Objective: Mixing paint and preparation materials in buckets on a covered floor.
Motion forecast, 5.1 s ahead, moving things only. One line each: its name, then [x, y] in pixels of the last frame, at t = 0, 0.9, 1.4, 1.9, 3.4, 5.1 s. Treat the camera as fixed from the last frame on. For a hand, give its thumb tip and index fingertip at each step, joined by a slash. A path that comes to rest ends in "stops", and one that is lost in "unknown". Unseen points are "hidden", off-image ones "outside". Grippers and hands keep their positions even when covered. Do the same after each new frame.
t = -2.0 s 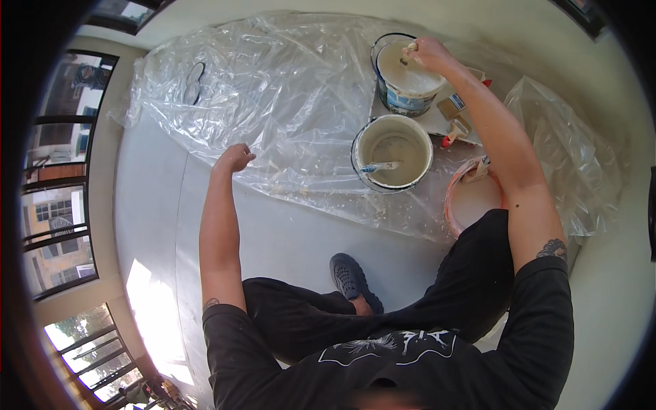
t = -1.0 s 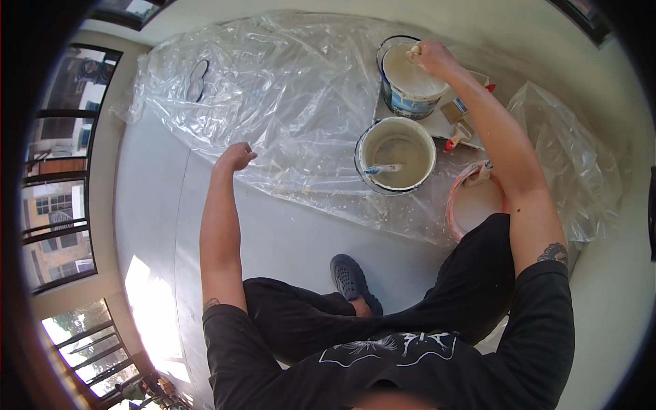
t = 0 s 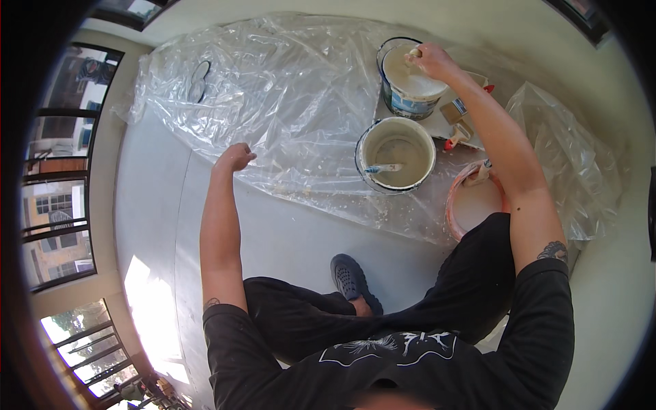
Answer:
right hand: [406, 59]/[417, 60] [413, 47]/[424, 48] [412, 47]/[421, 50] [411, 50]/[420, 51] [411, 62]/[422, 64] [410, 53]/[422, 51]

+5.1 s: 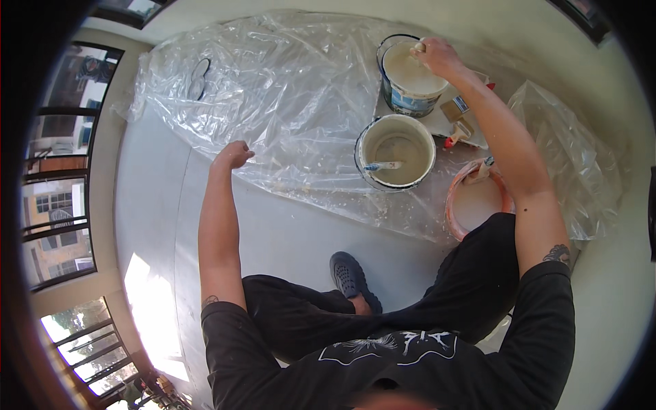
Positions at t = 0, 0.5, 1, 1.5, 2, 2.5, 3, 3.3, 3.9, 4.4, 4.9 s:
putty knife with cream handle: [417, 50] [427, 52] [435, 79] [459, 100] [475, 73] [449, 73] [471, 78] [491, 71] [516, 202] [505, 207] [503, 205]
left hand: [252, 154]/[245, 153] [255, 145]/[248, 144] [284, 122]/[277, 118] [292, 112]/[283, 108] [289, 112]/[281, 108] [268, 133]/[259, 133] [284, 120]/[276, 118] [283, 120]/[275, 117] [344, 84]/[332, 69] [408, 33]/[386, 31] [403, 11]/[390, 15]
right hand: [410, 50]/[422, 49] [432, 39]/[442, 33] [450, 93]/[451, 84] [483, 120]/[474, 106] [495, 87]/[492, 71] [466, 74]/[465, 83] [490, 77]/[498, 89] [516, 70]/[517, 82] [540, 194]/[537, 197] [517, 214]/[523, 207] [560, 184]/[562, 179]

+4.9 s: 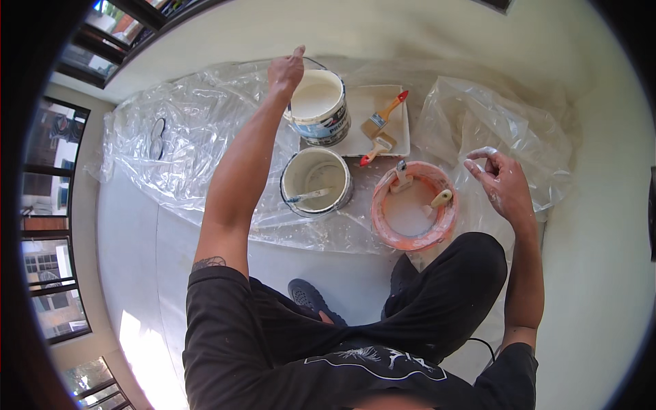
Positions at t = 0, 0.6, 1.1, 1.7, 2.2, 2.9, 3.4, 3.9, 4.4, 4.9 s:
labelled paint bucket with dark handle: [318, 107] [258, 118] [347, 150] [368, 130] [360, 130] [361, 127] [359, 127] [352, 126] [352, 122] [360, 120]
left hand: [302, 52]/[295, 58] [234, 13]/[233, 30] [275, 95]/[276, 119] [295, 83]/[295, 99] [310, 61]/[303, 82] [304, 77]/[306, 93] [303, 72]/[302, 88] [294, 60]/[304, 73] [273, 43]/[297, 60] [273, 36]/[304, 56]
right hand: [469, 165]/[474, 160] [351, 77]/[342, 110] [379, 104]/[378, 113] [405, 90]/[397, 99] [392, 100]/[382, 106] [380, 83]/[371, 89] [374, 77]/[370, 87] [374, 83]/[366, 90] [374, 84]/[368, 90] [380, 84]/[375, 88]

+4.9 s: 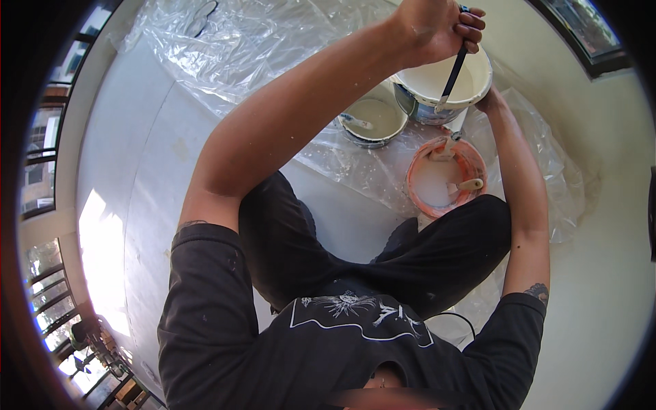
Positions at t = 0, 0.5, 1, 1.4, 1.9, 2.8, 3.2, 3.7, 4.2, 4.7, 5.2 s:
labelled paint bucket with dark handle: [442, 81] [437, 83] [447, 42] [423, 44] [415, 50] [414, 65] stops
left hand: outside/[476, 6] outside/[483, 12] outside outside/[433, 1] outside/[428, 16] [343, 23]/[341, 31] [264, 49]/[265, 55] [257, 62]/[255, 70] [318, 67]/[310, 70] [343, 77]/[333, 78] [329, 45]/[319, 45]
right hand: [466, 63]/[456, 64] [477, 69]/[465, 70] [510, 80]/[499, 81] [494, 88]/[492, 92] [471, 83]/[472, 85] [411, 87]/[413, 76] [401, 80]/[419, 62] [387, 29]/[408, 31] [404, 119]/[433, 121] [445, 112]/[458, 114] [462, 176]/[464, 169]

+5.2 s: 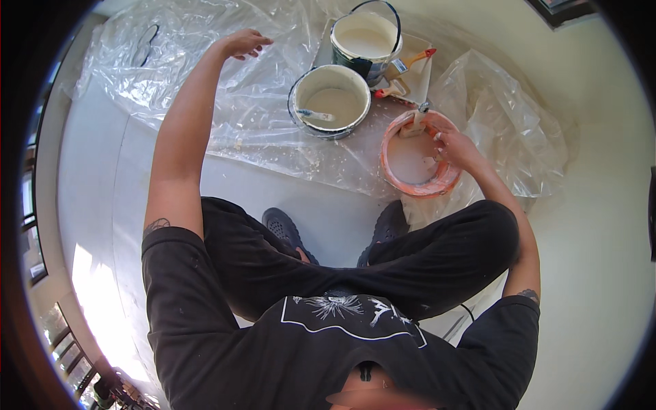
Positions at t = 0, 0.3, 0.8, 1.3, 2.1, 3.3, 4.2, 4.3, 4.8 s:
putty knife with cream handle: [436, 160] [433, 161] [442, 160] [432, 142] [387, 110] [367, 85] [351, 94] [355, 95] [362, 87]
paint-covered brush with blue and white handle: [318, 115] [318, 115] [318, 115] [318, 115] [318, 115] [319, 97] [324, 95] [321, 95] [314, 90]
left hand: [273, 42]/[264, 45] [251, 51]/[242, 55] [252, 53]/[244, 56] [295, 71]/[284, 67] [296, 83]/[285, 82] [306, 91]/[298, 86] [311, 92]/[301, 89] [309, 93]/[299, 90] [299, 85]/[290, 82]
right hand: [437, 147]/[438, 140] [438, 157]/[440, 152] [458, 168]/[456, 155] [448, 155]/[447, 140] [418, 128]/[409, 114] [380, 92]/[384, 91] [357, 100]/[361, 101] [367, 96]/[367, 100] [378, 99]/[371, 94]

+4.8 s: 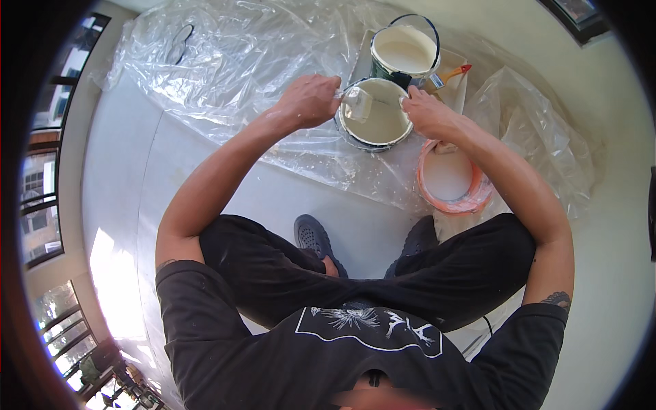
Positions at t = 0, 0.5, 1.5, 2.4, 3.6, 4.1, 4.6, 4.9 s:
putty knife with cream handle: [402, 101] [402, 104] [454, 179] [444, 179] hidden [440, 163] [472, 184] hidden
paint-covered brush with blue and white handle: [355, 101] [378, 105] [352, 114] stops
left hand: [341, 96]/[331, 92] [356, 96]/[347, 92] [346, 107]/[335, 102] stops
right hand: [416, 115]/[409, 108] [404, 108]/[403, 97] [472, 177]/[470, 171] [439, 180]/[435, 176] [442, 183]/[440, 179] [430, 170]/[427, 173] [440, 187]/[441, 181] [451, 161]/[443, 163]

